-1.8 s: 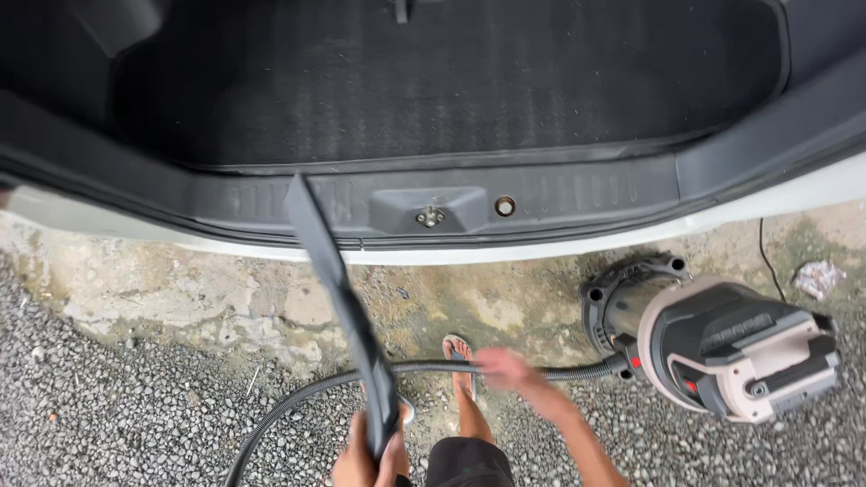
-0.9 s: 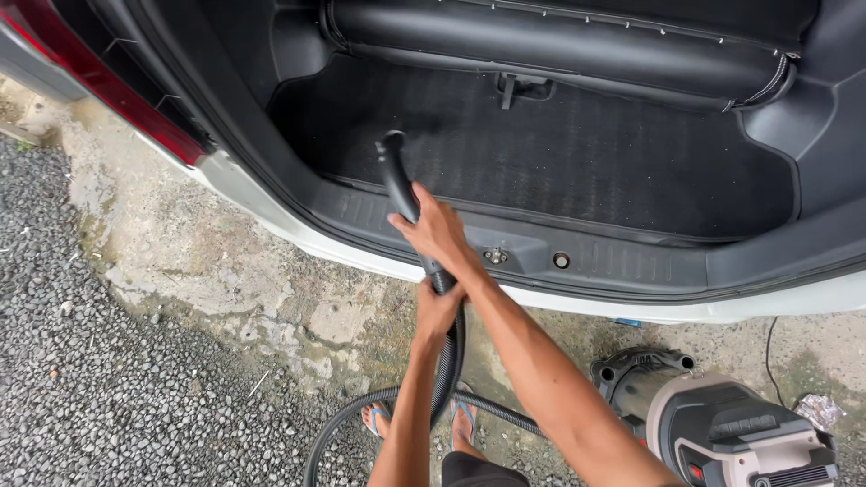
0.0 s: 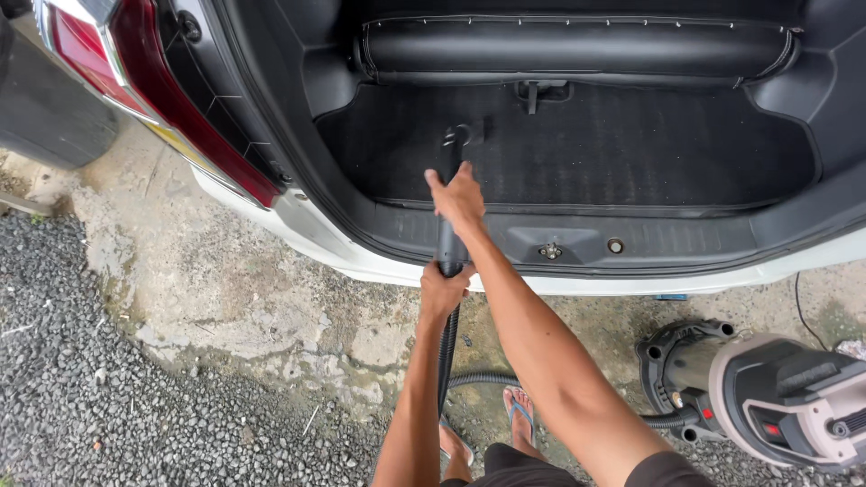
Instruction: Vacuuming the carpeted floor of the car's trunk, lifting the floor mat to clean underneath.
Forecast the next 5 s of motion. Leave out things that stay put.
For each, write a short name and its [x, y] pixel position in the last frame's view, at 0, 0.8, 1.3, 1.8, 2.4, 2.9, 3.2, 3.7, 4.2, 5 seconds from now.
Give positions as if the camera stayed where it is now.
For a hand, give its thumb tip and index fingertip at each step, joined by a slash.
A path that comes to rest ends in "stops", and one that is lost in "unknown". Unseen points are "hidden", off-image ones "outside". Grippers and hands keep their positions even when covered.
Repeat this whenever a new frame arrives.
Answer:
black vacuum hose with handle and crevice nozzle: [451, 176] [482, 207] [487, 227] [539, 254] [555, 236] [429, 179] [438, 156] [424, 160] [417, 159] [427, 129]
left hand: [476, 278]/[464, 282] [508, 296]/[496, 293] [504, 324]/[496, 316] [544, 351]/[539, 344] [567, 327]/[555, 322] [502, 209]/[483, 223] [505, 195]/[491, 209] [499, 187]/[478, 208] [495, 204]/[474, 212] [497, 179]/[464, 177]
right hand: [429, 185]/[455, 180] [460, 220]/[476, 222] [465, 244]/[474, 252] [517, 264]/[524, 271] [535, 251]/[541, 259] [421, 195]/[429, 197] [431, 171]/[445, 162] [424, 179]/[434, 181] [407, 158]/[409, 145] [408, 126]/[417, 120]

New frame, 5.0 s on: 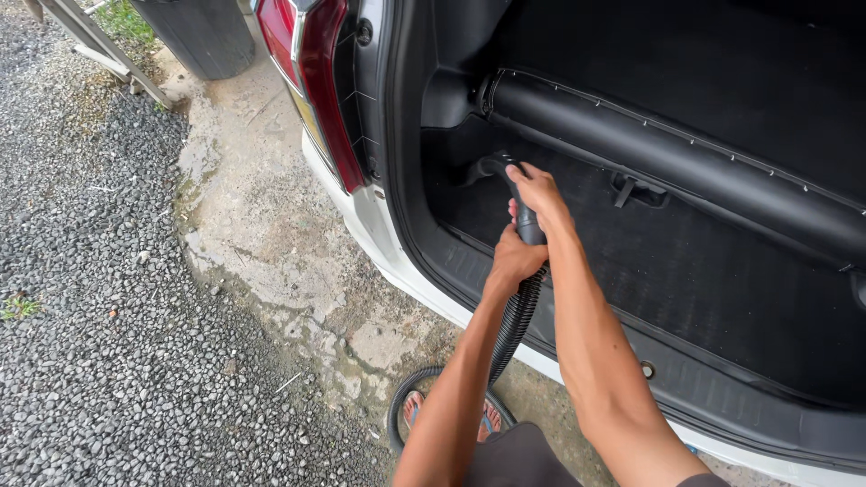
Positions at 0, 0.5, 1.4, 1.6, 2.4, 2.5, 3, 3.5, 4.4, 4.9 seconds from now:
black vacuum hose with handle and crevice nozzle: [518, 183] [506, 193] [520, 175] [484, 179] [632, 197] [650, 202] [593, 225] [634, 203] [582, 204] [594, 223]
left hand: [563, 256]/[533, 239] [563, 251]/[525, 245] [555, 246]/[529, 241] [539, 240]/[506, 238] [632, 282]/[618, 269] [652, 295]/[637, 281] [667, 299]/[634, 287] [658, 287]/[634, 284] [601, 279]/[577, 274] [598, 310]/[575, 309]
right hand: [502, 173]/[512, 169] [493, 193]/[502, 184] [511, 178]/[525, 169] [473, 181]/[483, 165] [613, 191]/[628, 185] [632, 206]/[648, 199] [588, 236]/[599, 209] [618, 206]/[634, 195] [573, 203]/[597, 196] [575, 229]/[597, 222]

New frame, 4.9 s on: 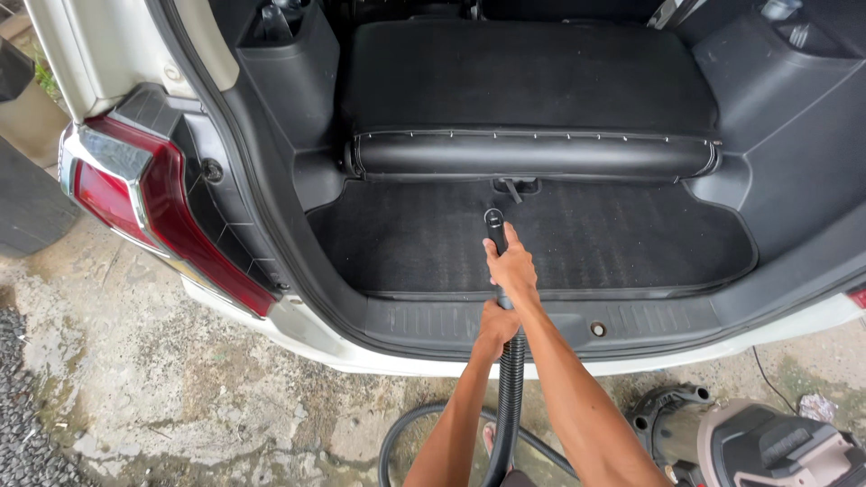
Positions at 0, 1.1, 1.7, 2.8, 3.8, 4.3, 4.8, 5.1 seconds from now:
black vacuum hose with handle and crevice nozzle: [498, 239] [449, 279] [533, 304] [578, 355] [516, 367] [420, 373] [484, 391] [470, 407]
left hand: [539, 311]/[520, 317] [510, 342]/[479, 335] [570, 376]/[542, 362] [612, 449]/[581, 421] [563, 454]/[529, 426] [485, 455]/[440, 428] outside/[485, 454] outside/[483, 467]
right hand: [486, 253]/[500, 238] [443, 300]/[457, 272] [517, 313]/[530, 295] [563, 370]/[576, 349] [492, 393]/[517, 356] [402, 411]/[420, 361] [465, 413]/[484, 381] [457, 434]/[469, 396]

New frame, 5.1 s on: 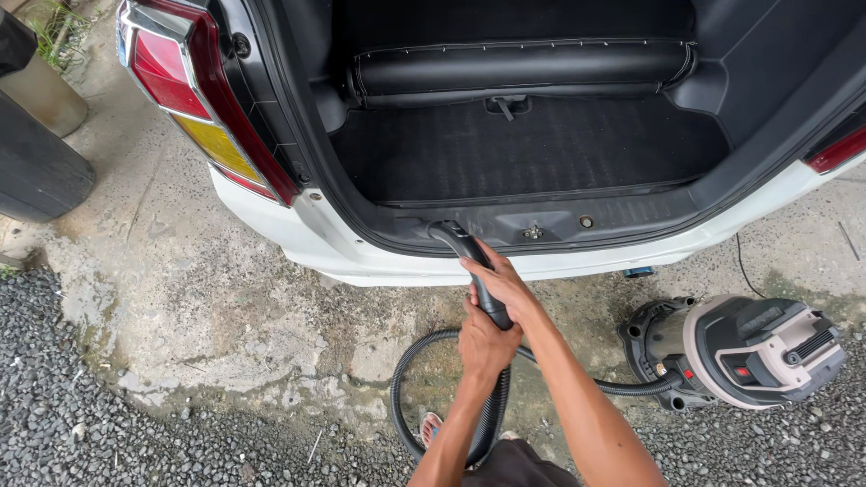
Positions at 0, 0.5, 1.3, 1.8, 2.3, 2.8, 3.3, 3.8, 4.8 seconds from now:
black vacuum hose with handle and crevice nozzle: [470, 253] [585, 264] [618, 236] [636, 220] [621, 177] [619, 164] [638, 163] [606, 147] [594, 103]
left hand: [518, 325]/[483, 306] [627, 346]/[587, 322] [681, 299]/[631, 280] [681, 297]/[633, 278] [647, 251]/[611, 222] [643, 227]/[612, 206] [684, 216]/[640, 206] [648, 202]/[605, 187] [621, 165]/[594, 158]
right hand: [459, 267]/[469, 248] [569, 276]/[580, 261] [606, 233]/[613, 219] [617, 223]/[629, 218] [607, 181]/[615, 189] [615, 159]/[606, 177] [633, 164]/[625, 178] [601, 148]/[602, 161] [592, 103]/[596, 118]

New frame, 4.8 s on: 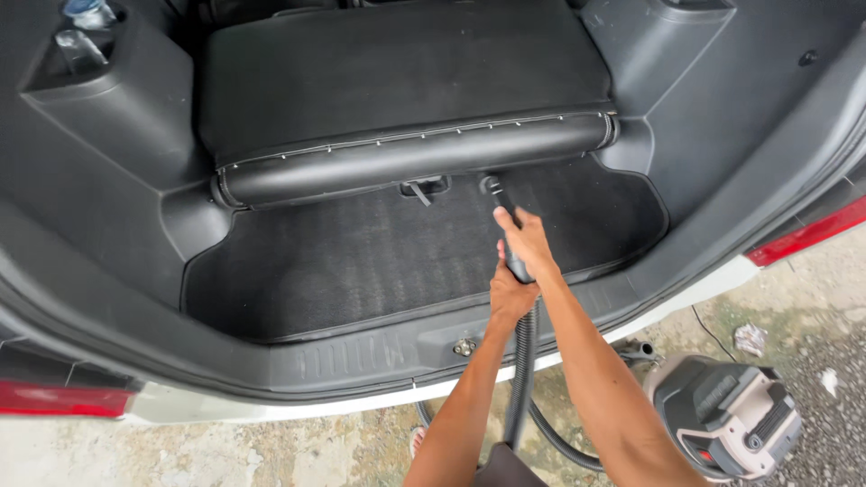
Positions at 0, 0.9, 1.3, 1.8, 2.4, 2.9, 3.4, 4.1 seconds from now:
black vacuum hose with handle and crevice nozzle: [505, 211] [591, 241] [584, 257] [588, 262] [585, 310] [592, 330] [574, 327] [592, 252]
left hand: [543, 288]/[515, 271] [653, 318]/[622, 309] [641, 332]/[621, 324] [626, 353]/[618, 345] [550, 400]/[549, 389] [554, 428]/[556, 414] [523, 425]/[527, 400] [615, 350]/[594, 330]
right hand: [501, 217]/[510, 224] [591, 249]/[595, 254] [594, 266]/[591, 281] [588, 270]/[587, 277] [576, 308]/[573, 322] [591, 333]/[575, 348] [571, 336]/[564, 343] [590, 257]/[590, 272]

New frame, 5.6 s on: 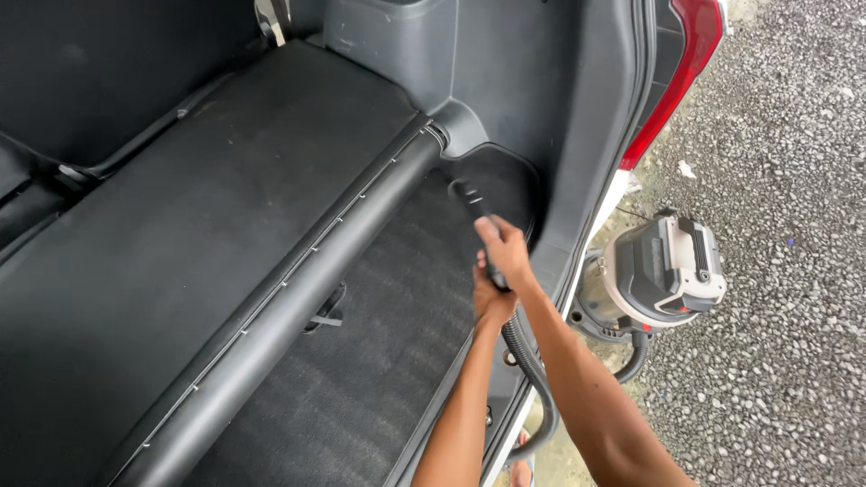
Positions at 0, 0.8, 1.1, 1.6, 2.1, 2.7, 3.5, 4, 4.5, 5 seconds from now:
black vacuum hose with handle and crevice nozzle: [480, 216] [483, 203] [520, 197] [491, 217] [540, 189] [527, 273] [436, 300] [417, 305] [417, 303] [419, 297]
folded black leather rear seat: [203, 257] [203, 257] [203, 257] [203, 257] [203, 257] [203, 257] [203, 257] [203, 257] [228, 270] [179, 202]
left hand: [531, 280]/[494, 261] [496, 275]/[464, 245] [556, 277]/[517, 253] [550, 278]/[526, 270] [559, 269]/[526, 251] [617, 336]/[603, 331] [367, 343]/[342, 332] [333, 326]/[321, 344] [346, 309]/[331, 311] [276, 273]/[270, 298]
right hand: [475, 230]/[480, 224] [488, 200]/[481, 215] [511, 204]/[518, 210] [489, 227]/[500, 226] [539, 194]/[533, 205] [541, 277]/[533, 280] [457, 345]/[464, 318] [418, 340]/[431, 341] stops

